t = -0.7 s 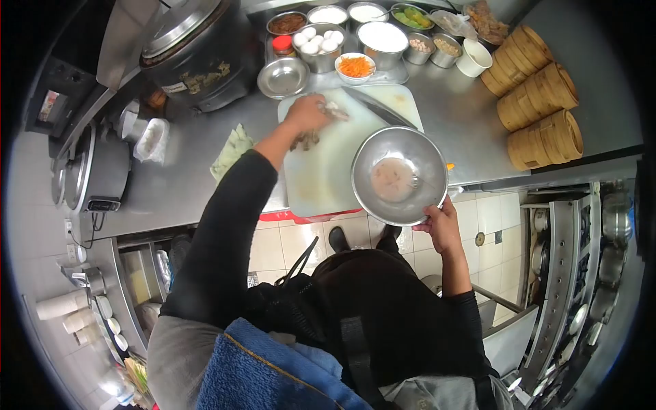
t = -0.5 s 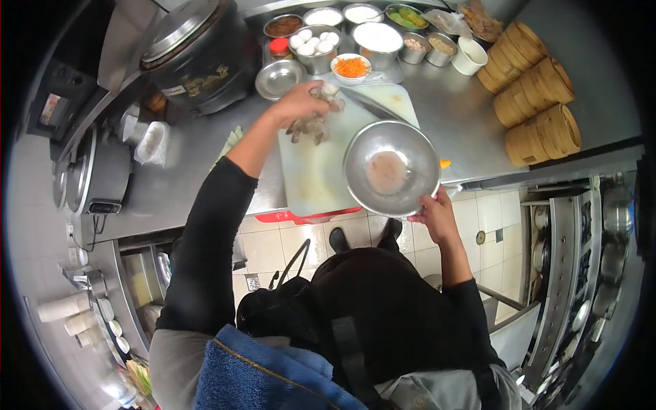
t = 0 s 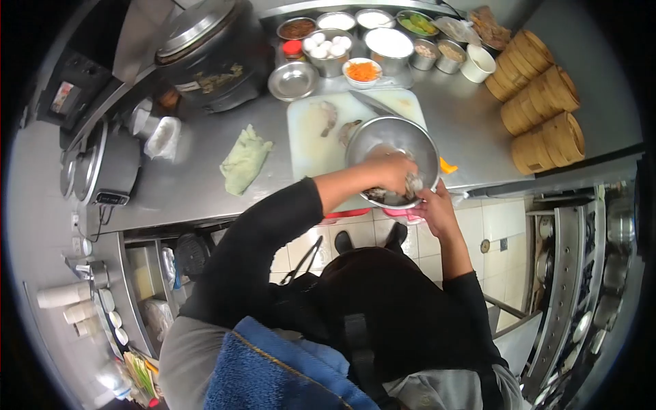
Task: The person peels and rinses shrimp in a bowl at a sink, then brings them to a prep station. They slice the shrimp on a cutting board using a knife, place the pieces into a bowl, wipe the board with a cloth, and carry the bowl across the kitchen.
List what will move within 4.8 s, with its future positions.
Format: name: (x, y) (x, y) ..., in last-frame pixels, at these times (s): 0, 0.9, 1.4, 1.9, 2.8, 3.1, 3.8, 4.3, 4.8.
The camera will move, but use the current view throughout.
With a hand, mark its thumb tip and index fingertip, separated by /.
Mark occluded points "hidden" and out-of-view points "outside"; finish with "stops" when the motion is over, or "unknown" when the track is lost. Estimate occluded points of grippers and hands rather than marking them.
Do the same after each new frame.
steel mixing bowl: (393, 161) (401, 171) (402, 171) (408, 177) (461, 206) (485, 218) (518, 223) (506, 260) (505, 263)
large handful of raw shrimp: (396, 184) (395, 172) (396, 176) (401, 181) (451, 205) (475, 217) (509, 223) (497, 257) (497, 259)
small handful of raw shrimp: (336, 123) (340, 114) (399, 144) hidden hidden hidden hidden hidden hidden
pale green cloth: (245, 160) (245, 160) (245, 160) (245, 160) (267, 125) (324, 110) (304, 139) (330, 100) (214, 191)
left hand: (398, 195)/(409, 171) (338, 117)/(334, 105) (387, 145)/(393, 128) (314, 105)/(310, 102) (271, 136)/(265, 119) (335, 117)/(337, 105) (299, 131)/(288, 124) (335, 112)/(340, 104) (222, 189)/(221, 183)
right hand: (420, 192)/(423, 175) (425, 204)/(421, 188) (425, 203)/(421, 188) (432, 210)/(430, 196) (476, 244)/(474, 231) (493, 258)/(491, 247) (524, 263)/(523, 250) (500, 299)/(502, 290) (498, 302)/(502, 291)

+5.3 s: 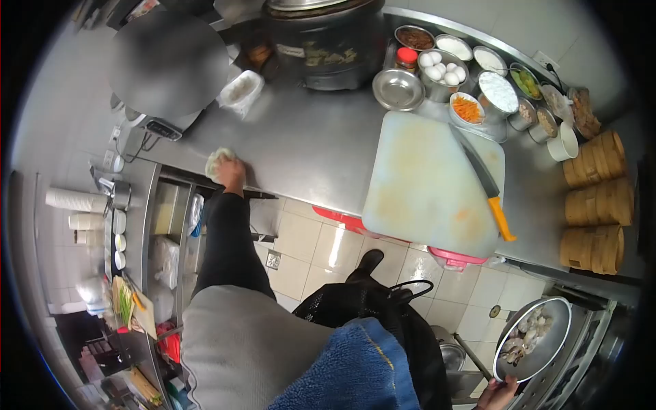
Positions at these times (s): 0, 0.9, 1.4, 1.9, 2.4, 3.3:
steel mixing bowl: (533, 339) (531, 338) (520, 360) (521, 368) (540, 345) (556, 377)
large handful of raw shrimp: (526, 336) (525, 334) (516, 354) (518, 365) (539, 342) (557, 373)
pale green cloth: (220, 164) (339, 195) (465, 301) (336, 137) hidden hidden
left hand: (237, 160)/(229, 153) (323, 198)/(329, 182) (459, 292)/(469, 297) (337, 156)/(337, 130) (514, 281)/(524, 274) (568, 308)/(572, 303)
right hand: (505, 377)/(511, 368) (510, 373)/(512, 369) (496, 388)/(501, 383) (503, 393)/(507, 384) (526, 364)/(527, 358) (549, 379)/(550, 377)

